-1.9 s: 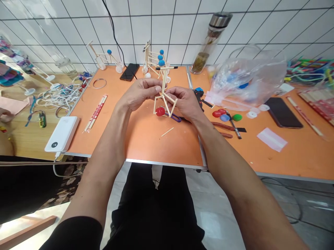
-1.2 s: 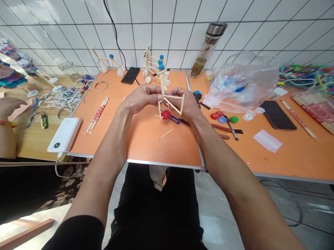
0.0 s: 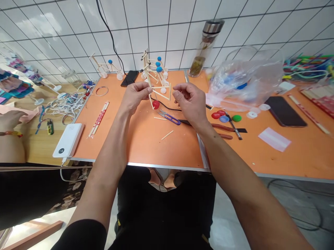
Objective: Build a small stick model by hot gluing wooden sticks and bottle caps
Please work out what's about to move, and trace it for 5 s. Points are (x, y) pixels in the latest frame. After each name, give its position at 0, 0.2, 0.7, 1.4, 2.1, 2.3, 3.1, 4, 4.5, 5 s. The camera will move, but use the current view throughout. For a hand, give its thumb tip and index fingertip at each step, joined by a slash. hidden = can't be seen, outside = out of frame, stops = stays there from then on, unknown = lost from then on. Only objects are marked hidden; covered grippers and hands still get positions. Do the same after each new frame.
wooden stick frame model with red cap: (156, 92) (155, 91) (151, 88) (158, 102) (170, 88) (172, 87) (170, 91) (164, 99) (164, 100) (155, 94)
left hand: (155, 88)/(150, 90) (155, 88)/(150, 90) (150, 85)/(146, 87) (159, 96)/(155, 96) (160, 99)/(160, 87) (167, 108)/(167, 90) (167, 96)/(166, 90) (165, 96)/(164, 97) (164, 94)/(163, 98) (157, 88)/(154, 91)
right hand: (170, 89)/(173, 91) (165, 98)/(169, 93) (175, 86)/(175, 88) (159, 106)/(160, 106) (169, 92)/(173, 95) (173, 91)/(174, 94) (167, 94)/(171, 98) (161, 101)/(163, 105) (161, 102)/(164, 106) (172, 95)/(173, 95)

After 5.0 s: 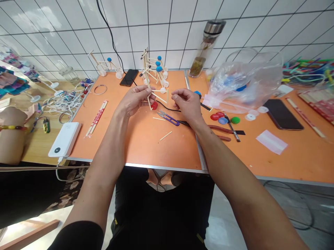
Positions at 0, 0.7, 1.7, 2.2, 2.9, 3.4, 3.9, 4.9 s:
wooden stick frame model with red cap: (154, 94) (138, 90) (141, 92) (141, 92) (147, 91) (161, 97) (166, 94) (157, 97)
left hand: (156, 88)/(154, 91) (140, 84)/(138, 88) (138, 90)/(140, 93) (139, 90)/(139, 93) (147, 82)/(146, 87) (162, 87)/(161, 93) (163, 89)/(161, 91) (155, 96)/(152, 94)
right hand: (171, 96)/(172, 95) (172, 97)/(172, 96) (173, 98)/(172, 97) (173, 98)/(172, 97) (170, 99)/(169, 98) (160, 100)/(164, 103) (164, 96)/(168, 102) (170, 100)/(169, 97)

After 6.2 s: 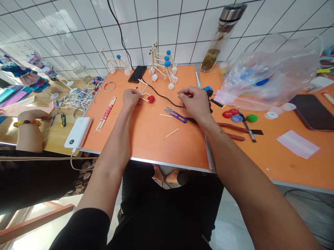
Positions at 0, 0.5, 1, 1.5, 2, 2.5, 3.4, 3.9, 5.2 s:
short thin wooden stick: (166, 115) (166, 115) (166, 115) (168, 116) (174, 107) (177, 102) (175, 104) (173, 103) (177, 106)
right hand: (181, 95)/(177, 95) (183, 93)/(180, 92) (185, 90)/(183, 88) (186, 91)/(182, 90) (183, 95)/(179, 95) (177, 103)/(179, 102) (178, 104)/(177, 106) (176, 103)/(176, 104) (185, 106)/(179, 106)

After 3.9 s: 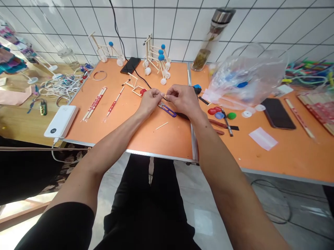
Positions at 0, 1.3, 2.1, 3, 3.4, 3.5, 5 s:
short thin wooden stick: (162, 126) (166, 122) (157, 91) (168, 94) (169, 91) (170, 91) (173, 80)
short thin wooden stick: (164, 97) (168, 100) (168, 103) (171, 105) stops
left hand: (162, 94)/(160, 97) (161, 119)/(161, 121) (159, 92)/(157, 93) (163, 98)/(162, 101) (164, 97)/(162, 102) (165, 98)/(163, 102) (169, 82)/(169, 82)
right hand: (167, 97)/(167, 98) (175, 101)/(170, 100) (176, 102)/(171, 102) (172, 90)/(172, 89) (173, 90)/(171, 86) (173, 89)/(172, 87) (177, 76)/(179, 74)

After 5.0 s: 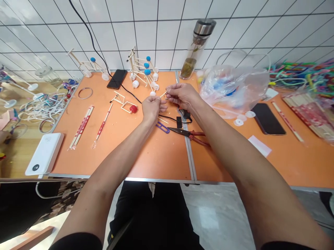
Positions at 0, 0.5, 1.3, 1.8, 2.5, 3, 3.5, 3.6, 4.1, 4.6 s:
left hand: (159, 98)/(159, 98) (160, 105)/(155, 98) stops
right hand: (166, 90)/(168, 89) (162, 89)/(164, 83) (160, 91)/(162, 85) (159, 93)/(160, 89) unknown

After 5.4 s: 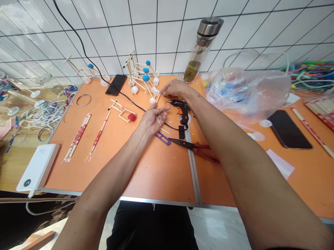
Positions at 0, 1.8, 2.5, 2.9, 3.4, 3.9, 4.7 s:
short thin wooden stick: (158, 99) hidden (161, 110) (160, 114) (155, 115) (156, 117) (155, 121)
left hand: (163, 111)/(159, 102) (152, 123)/(155, 117) (156, 117)/(154, 112) (154, 116)/(154, 119) (156, 115)/(150, 115) (152, 112)/(150, 117) (153, 112)/(151, 120)

